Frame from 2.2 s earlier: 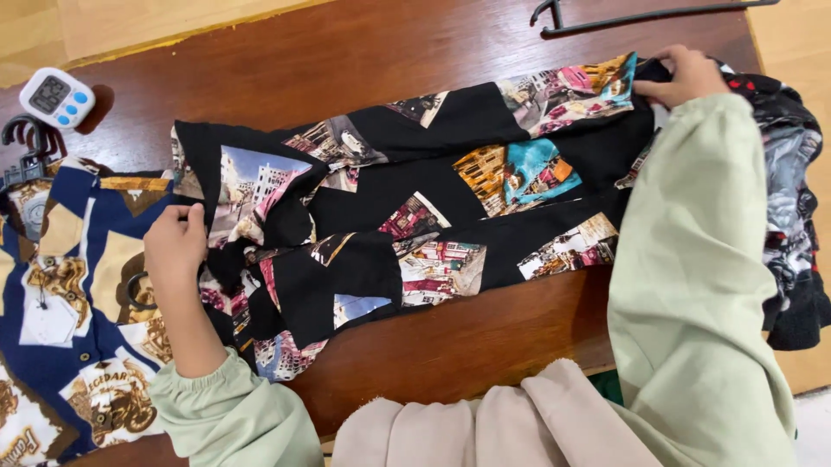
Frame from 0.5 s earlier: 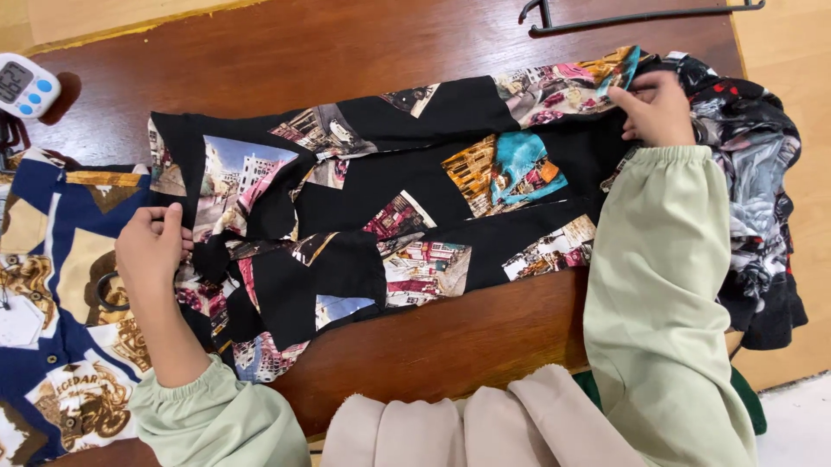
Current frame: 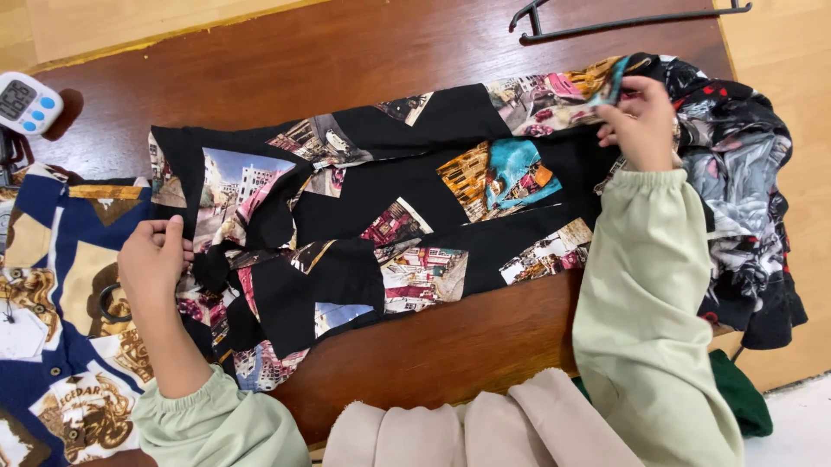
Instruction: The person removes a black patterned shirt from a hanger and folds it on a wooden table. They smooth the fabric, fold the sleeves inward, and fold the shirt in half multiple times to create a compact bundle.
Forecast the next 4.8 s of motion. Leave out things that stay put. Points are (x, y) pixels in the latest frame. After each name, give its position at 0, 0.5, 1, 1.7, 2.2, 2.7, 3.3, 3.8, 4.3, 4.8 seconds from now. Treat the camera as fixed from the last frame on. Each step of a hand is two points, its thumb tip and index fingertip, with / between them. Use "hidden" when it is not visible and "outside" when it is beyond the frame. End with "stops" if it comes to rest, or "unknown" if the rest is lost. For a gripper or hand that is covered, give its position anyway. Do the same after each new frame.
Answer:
black patterned shirt: (399, 202) (405, 196) (418, 171) (424, 170) (407, 184) (405, 188) (407, 188) (406, 192) (413, 186) (413, 183)
left hand: (173, 220)/(175, 233) (397, 191)/(385, 151) (543, 98)/(539, 90) (526, 30)/(529, 71) (512, 135)/(500, 117) (381, 168)/(346, 141) (354, 224)/(306, 192) (280, 211)/(265, 201) (240, 215)/(223, 231) (181, 176)/(216, 191)
right hand: (602, 111)/(624, 84) (638, 27)/outside (642, 39)/outside (568, 83)/(565, 83) (641, 23)/(591, 42) (620, 53)/(631, 41) (644, 71)/(687, 31) (524, 103)/(545, 78) (319, 200)/(299, 180) (327, 138)/(331, 151)

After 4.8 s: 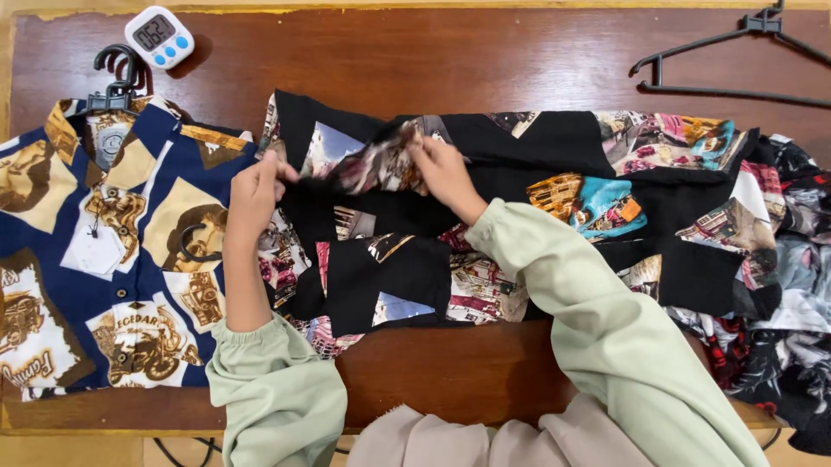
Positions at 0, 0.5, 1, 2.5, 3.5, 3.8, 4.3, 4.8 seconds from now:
left hand: (270, 158)/(296, 178) (290, 179)/(287, 184) (287, 177)/(275, 169) (307, 291)/(295, 287) (301, 290)/(296, 286) (315, 294)/(306, 294) (340, 289)/(311, 272) (397, 291)/(361, 258)
right hand: (411, 147)/(412, 161) (414, 145)/(422, 116) (414, 148)/(420, 117) (743, 306)/(775, 297) (735, 284)/(754, 284) (596, 258)/(622, 231) (426, 315)/(420, 283) (615, 259)/(651, 226)

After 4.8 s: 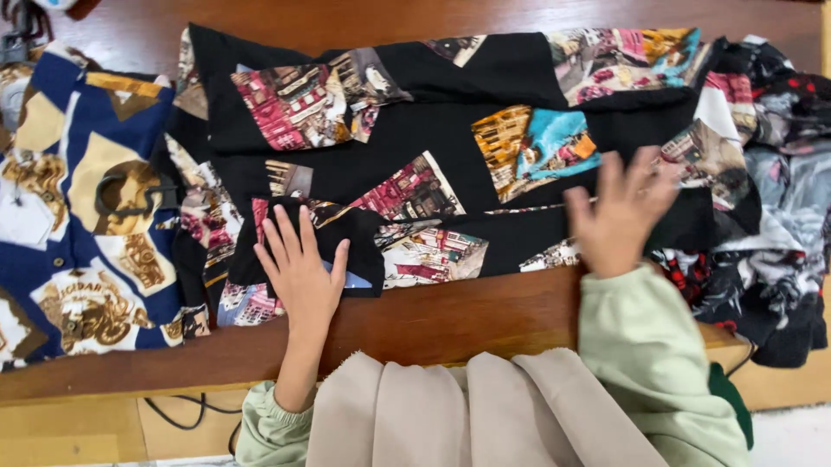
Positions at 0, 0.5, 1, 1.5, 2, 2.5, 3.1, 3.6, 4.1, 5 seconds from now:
black patterned shirt: (426, 157) (419, 154) (414, 154) stops
left hand: (348, 240)/(305, 207) (303, 138)/(300, 92) (278, 137)/(285, 132) (275, 139)/(283, 129) stops
right hand: (570, 191)/(605, 154) (632, 97)/(616, 60) (659, 101)/(632, 96) (665, 25)/(678, 33) (652, 70)/(673, 54) (660, 111)/(671, 69) (673, 77)/(703, 41) (679, 89)/(719, 39) (679, 81)/(750, 3) (465, 89)/(487, 37)

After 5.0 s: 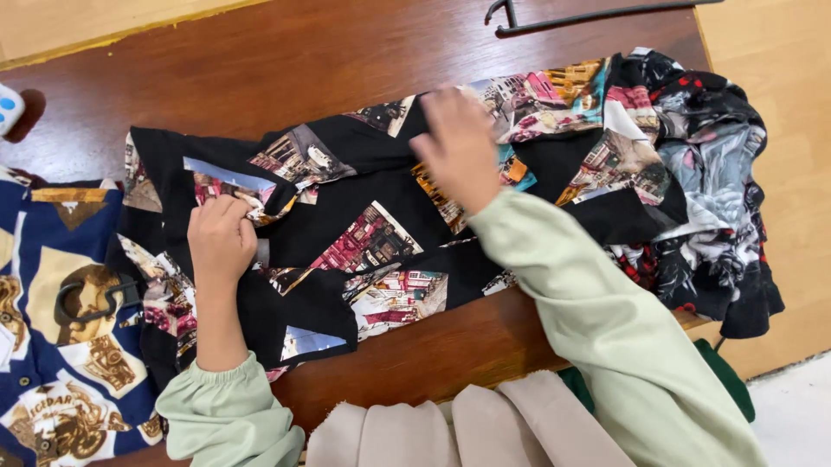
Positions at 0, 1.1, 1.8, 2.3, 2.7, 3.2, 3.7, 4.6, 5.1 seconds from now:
left hand: (241, 217)/(250, 209) (236, 216)/(247, 217) (240, 222)/(251, 223) (239, 221)/(247, 212) (240, 221)/(247, 209) (237, 221)/(245, 210) (239, 225)/(250, 226) (235, 226)/(244, 215) (234, 227)/(243, 216)
right hand: (417, 141)/(428, 94) (524, 128)/(569, 94) (551, 154)/(594, 129) (663, 101)/(670, 112) (685, 69)/(687, 71) (598, 107)/(595, 106) (586, 167)/(607, 138) (624, 206)/(638, 202) (632, 199)/(650, 205)

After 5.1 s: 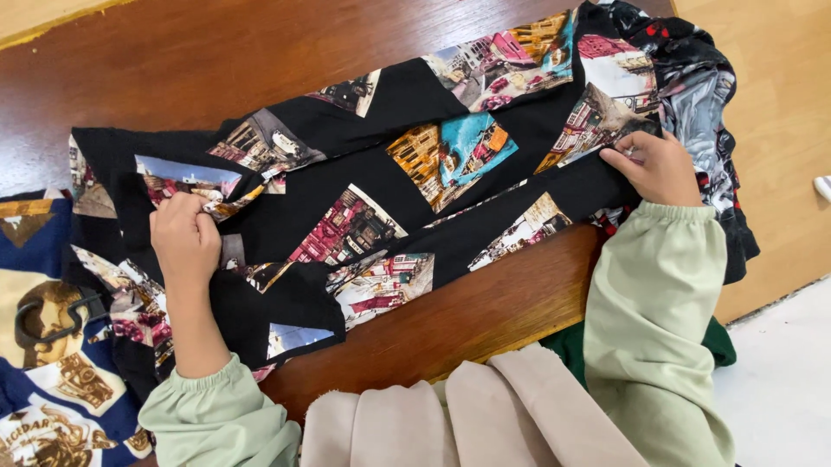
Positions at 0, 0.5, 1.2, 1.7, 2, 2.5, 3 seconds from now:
black patterned shirt: (353, 189) (353, 188) (354, 182) (365, 176) (367, 174) (358, 180) (358, 184)
left hand: (199, 217)/(207, 205) (202, 221)/(219, 221) (163, 210)/(148, 211) (155, 174)/(134, 168) (141, 172)/(120, 166) (216, 180)/(173, 147) (79, 172)/(77, 146)
right hand: (608, 153)/(625, 157) (442, 204)/(456, 166) (234, 208)/(258, 173) (256, 153)/(269, 150) (271, 154)/(265, 110) (244, 209)/(244, 138) (274, 203)/(269, 137)

